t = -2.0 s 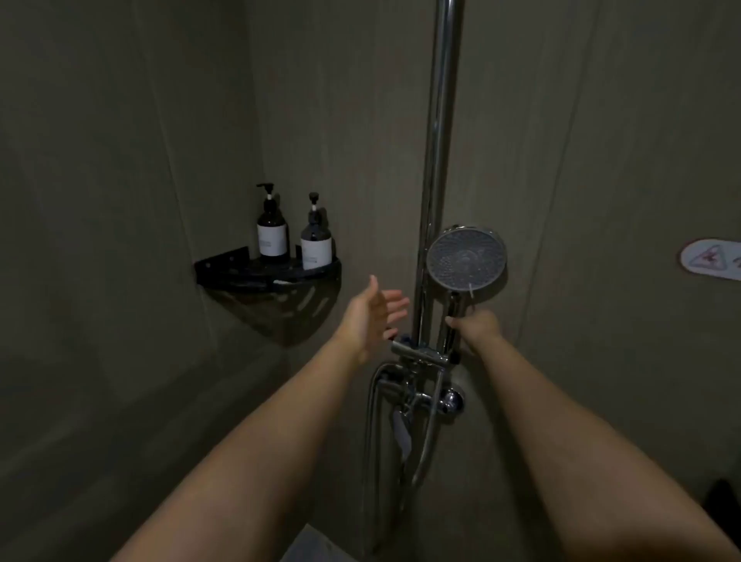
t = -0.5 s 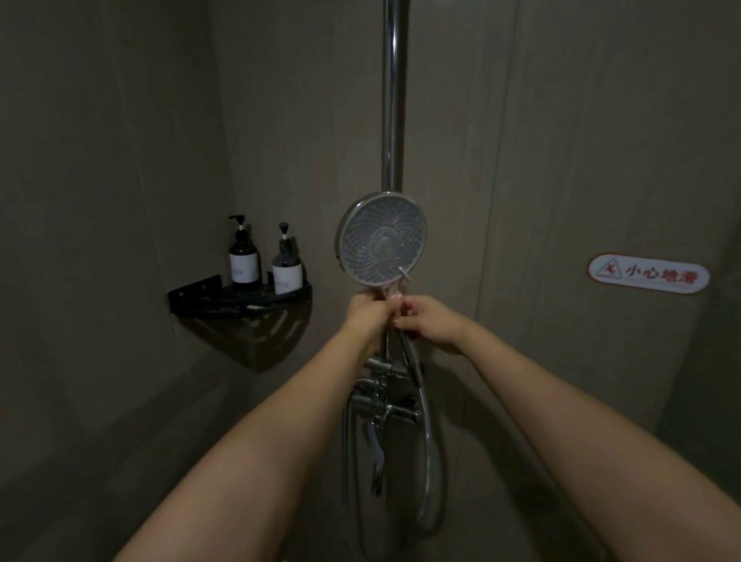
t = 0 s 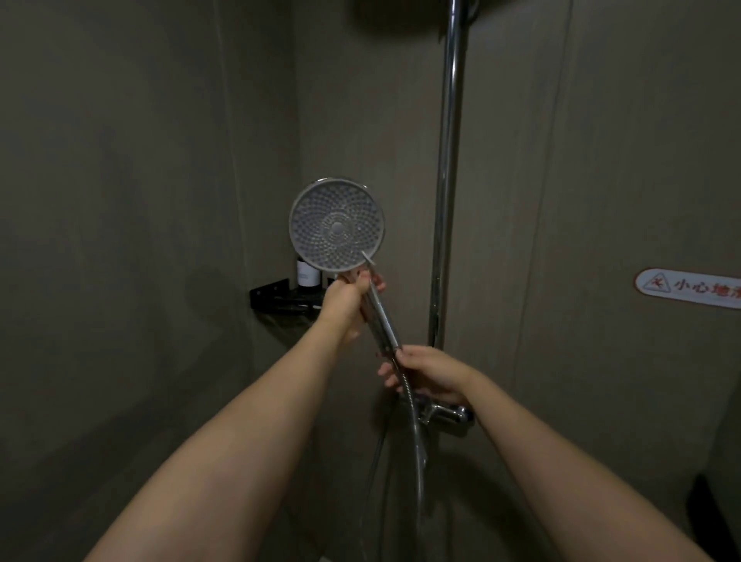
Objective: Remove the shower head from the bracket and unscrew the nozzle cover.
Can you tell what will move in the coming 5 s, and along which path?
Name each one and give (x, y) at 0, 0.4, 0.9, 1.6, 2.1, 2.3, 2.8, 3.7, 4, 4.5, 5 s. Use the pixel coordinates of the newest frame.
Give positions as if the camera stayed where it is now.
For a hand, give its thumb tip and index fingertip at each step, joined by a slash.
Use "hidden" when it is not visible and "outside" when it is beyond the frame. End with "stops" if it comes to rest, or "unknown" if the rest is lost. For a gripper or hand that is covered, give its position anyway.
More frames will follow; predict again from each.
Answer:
chrome handheld shower head: (340, 236) (302, 240) (283, 252) (288, 250) (285, 250) (283, 253) (283, 259) (279, 264) (275, 268) (274, 271) (281, 267)
metal shower hose: (420, 481) (415, 503) (409, 490) (408, 500) (409, 503) (407, 506) (406, 503) (401, 497) (396, 501) (390, 504) (385, 510)
left hand: (367, 276)/(375, 273) (336, 272)/(341, 275) (322, 283)/(325, 283) (327, 279)/(330, 281) (325, 280)/(328, 282) (324, 281)/(328, 282) (325, 284)/(327, 286) (320, 291)/(322, 291) (316, 291)/(317, 292) stops
right hand: (394, 355)/(381, 359) (349, 358)/(358, 364) (365, 359)/(349, 368) (378, 339)/(361, 352) (385, 343)/(364, 356) (374, 376)/(373, 376) (371, 369)/(370, 373) (366, 357)/(359, 374) (364, 358)/(352, 371) (355, 375)/(359, 377) (360, 367)/(353, 376)

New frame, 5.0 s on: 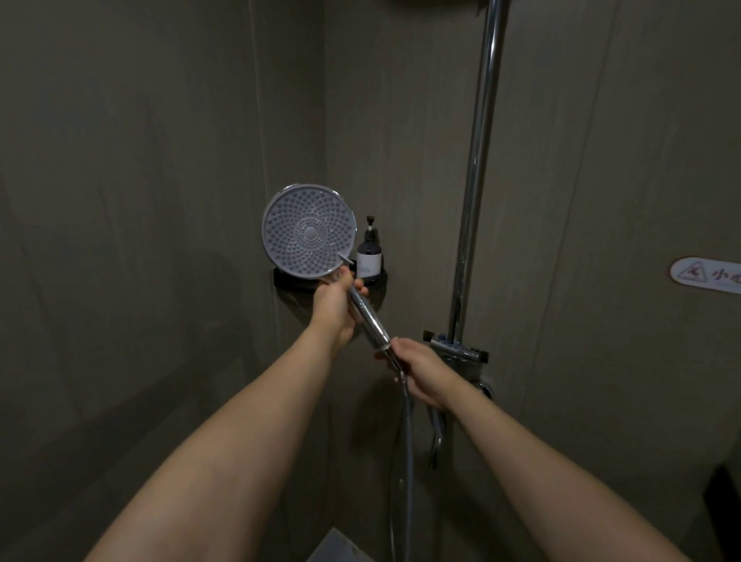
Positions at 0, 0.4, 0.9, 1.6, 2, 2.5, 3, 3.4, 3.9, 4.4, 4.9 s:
chrome handheld shower head: (315, 243) (310, 247) (311, 244) (312, 251) (300, 264) (301, 259) (287, 257) (302, 245) (337, 260) (365, 260) (367, 261)
metal shower hose: (409, 481) (415, 484) (414, 486) (423, 490) (428, 490) (427, 493) (433, 491) (417, 492) (434, 499) (485, 467) (458, 462)
left hand: (350, 272)/(352, 274) (347, 274)/(351, 275) (344, 273)/(345, 274) (333, 285)/(335, 283) (325, 293)/(326, 295) (320, 291)/(316, 299) (323, 288)/(321, 292) (337, 279)/(332, 279) (365, 292)/(362, 292) (387, 286)/(387, 287) (389, 285)/(388, 285)
right hand: (388, 345)/(381, 352) (381, 352)/(379, 357) (380, 363)/(377, 364) (405, 341)/(411, 353) (403, 365)/(411, 354) (402, 368)/(403, 360) (398, 367)/(390, 363) (390, 363)/(381, 366) (456, 357)/(455, 350) (481, 343)/(484, 339) (470, 345)/(473, 335)

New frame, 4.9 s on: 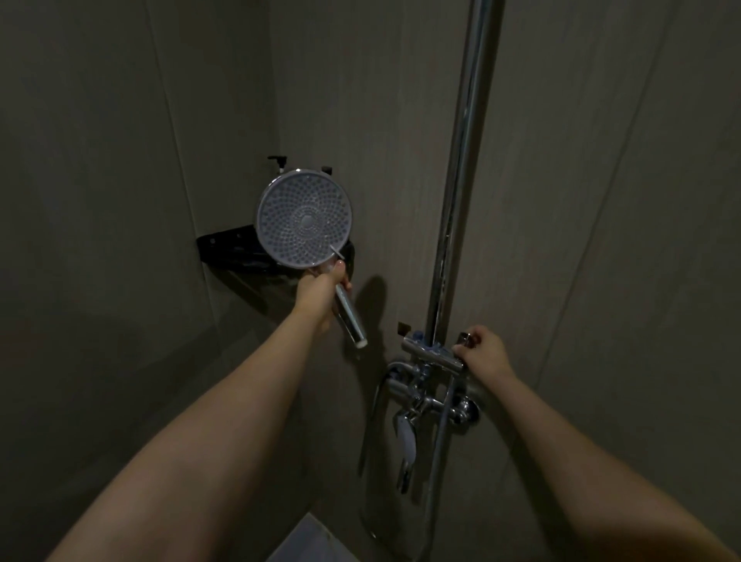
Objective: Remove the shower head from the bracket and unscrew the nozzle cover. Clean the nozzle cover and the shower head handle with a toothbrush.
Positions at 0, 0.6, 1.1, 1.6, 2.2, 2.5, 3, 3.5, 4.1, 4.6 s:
chrome handheld shower head: (308, 231) (291, 240) (219, 222) (120, 232) (131, 231) (198, 248) (234, 270) stops
metal shower hose: (437, 475) (444, 477) (374, 442) stops
white toothbrush: hidden hidden (285, 263) (267, 236) (247, 204) (233, 204) (266, 196) (207, 246) (292, 220) (267, 217)
left hand: (340, 267)/(338, 267) (325, 273)/(324, 276) (254, 259)/(254, 261) (165, 271)/(170, 280) (173, 273)/(175, 274) (221, 297)/(208, 299) (251, 324)/(236, 324) (255, 326)/(240, 323) (251, 328)/(237, 327) (252, 331)/(235, 328)
right hand: (453, 350)/(459, 336) (457, 352)/(459, 359) (330, 276)/(330, 280) (255, 248)/(263, 244) (259, 212)/(257, 213) (240, 207)/(249, 225) (278, 199)/(285, 219) (224, 249)/(240, 258) (307, 222)/(314, 235) (287, 219)/(291, 240)

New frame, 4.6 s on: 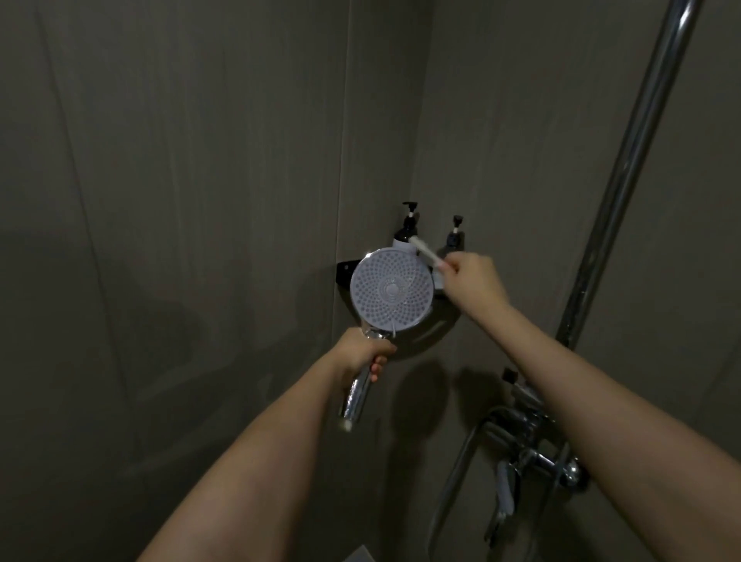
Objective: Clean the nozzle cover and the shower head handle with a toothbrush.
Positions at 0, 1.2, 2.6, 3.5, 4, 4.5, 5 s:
chrome handheld shower head: (388, 301) (385, 311) (380, 317) (380, 321) (368, 312) (382, 305) (387, 303)
white toothbrush: (437, 260) (404, 317) (473, 306) (472, 298) (419, 325) (435, 280) (422, 278)
left hand: (393, 350)/(385, 345) (389, 360)/(379, 358) (384, 366)/(377, 364) (381, 371)/(375, 368) (374, 362)/(366, 361) (384, 356)/(376, 354) (391, 354)/(382, 352)
right hand: (443, 261)/(442, 279) (416, 315)/(414, 317) (472, 312)/(474, 325) (471, 303)/(468, 318) (422, 327)/(429, 352) (433, 285)/(434, 311) (423, 281)/(427, 303)

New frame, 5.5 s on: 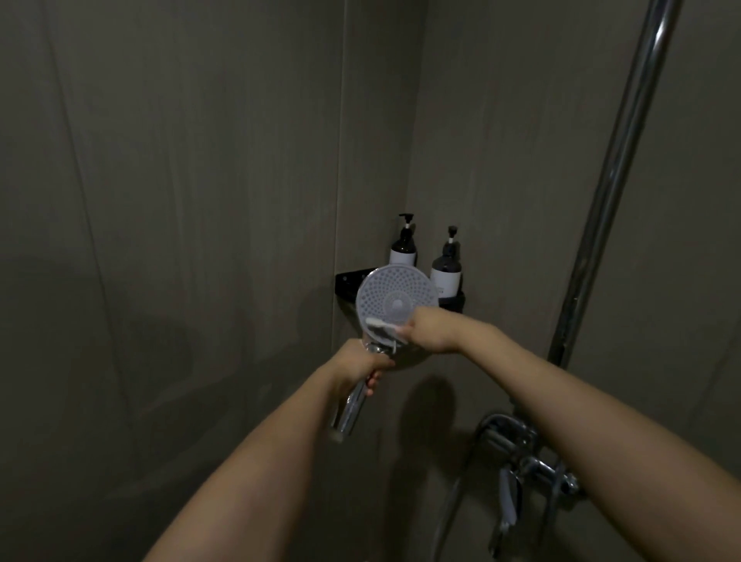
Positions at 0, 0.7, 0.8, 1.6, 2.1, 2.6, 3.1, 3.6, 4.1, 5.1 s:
chrome handheld shower head: (391, 312) (378, 321) (388, 318) (377, 321) (374, 317) (364, 285) (375, 277) (364, 274) (349, 268) (346, 257)
white toothbrush: (394, 329) (383, 311) (429, 279) (460, 309) (451, 319) (430, 320) (394, 333) (389, 386) (389, 341) (366, 392)
left hand: (390, 364)/(383, 362) (381, 365)/(372, 362) (382, 366)/(373, 362) (374, 366)/(366, 365) (375, 365)/(371, 364) (357, 298)/(377, 323) (371, 298)/(388, 316) (360, 294)/(377, 311) (346, 287)/(363, 304) (342, 278)/(361, 296)
right hand: (393, 321)/(405, 342) (403, 308)/(398, 307) (432, 290)/(427, 299) (457, 317)/(455, 327) (450, 330)/(449, 340) (432, 322)/(438, 340) (394, 328)/(414, 346) (391, 379)/(406, 391) (389, 340)/(400, 360) (367, 386)/(377, 386)

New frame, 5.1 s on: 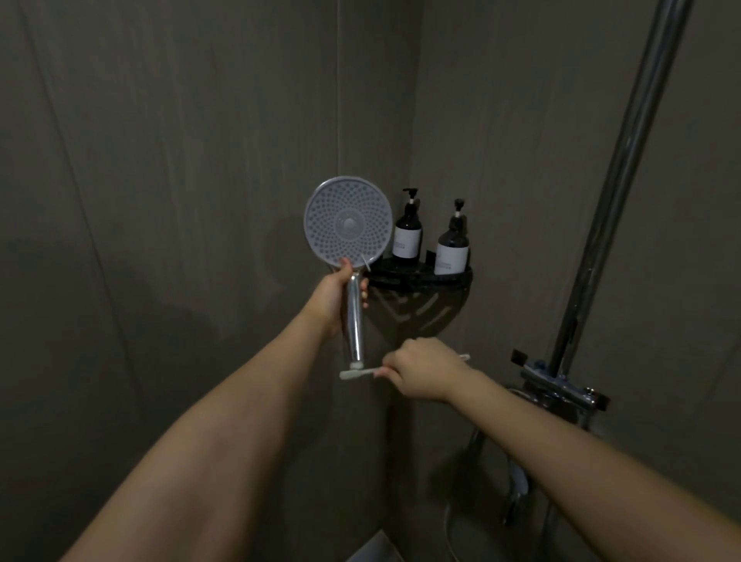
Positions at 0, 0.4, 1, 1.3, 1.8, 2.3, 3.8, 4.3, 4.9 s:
chrome handheld shower head: (348, 234) (340, 244) (360, 257) (373, 280) (378, 304) (405, 361) (456, 430) (451, 439) (453, 447)
white toothbrush: (374, 371) (364, 377) (391, 282) (386, 277) (490, 273) (446, 377) (489, 445) (484, 456) (485, 463)
left hand: (345, 256)/(365, 274) (341, 266)/(357, 282) (349, 272)/(375, 300) (365, 290)/(379, 314) (378, 324)/(385, 341) (421, 386)/(432, 383) (486, 467)/(486, 459) (481, 477)/(476, 465) (477, 488)/(477, 474)
right hand: (375, 365)/(386, 365) (369, 368)/(380, 367) (400, 279)/(407, 303) (402, 268)/(400, 273) (482, 275)/(472, 285) (442, 370)/(437, 373) (529, 397)/(526, 402) unknown

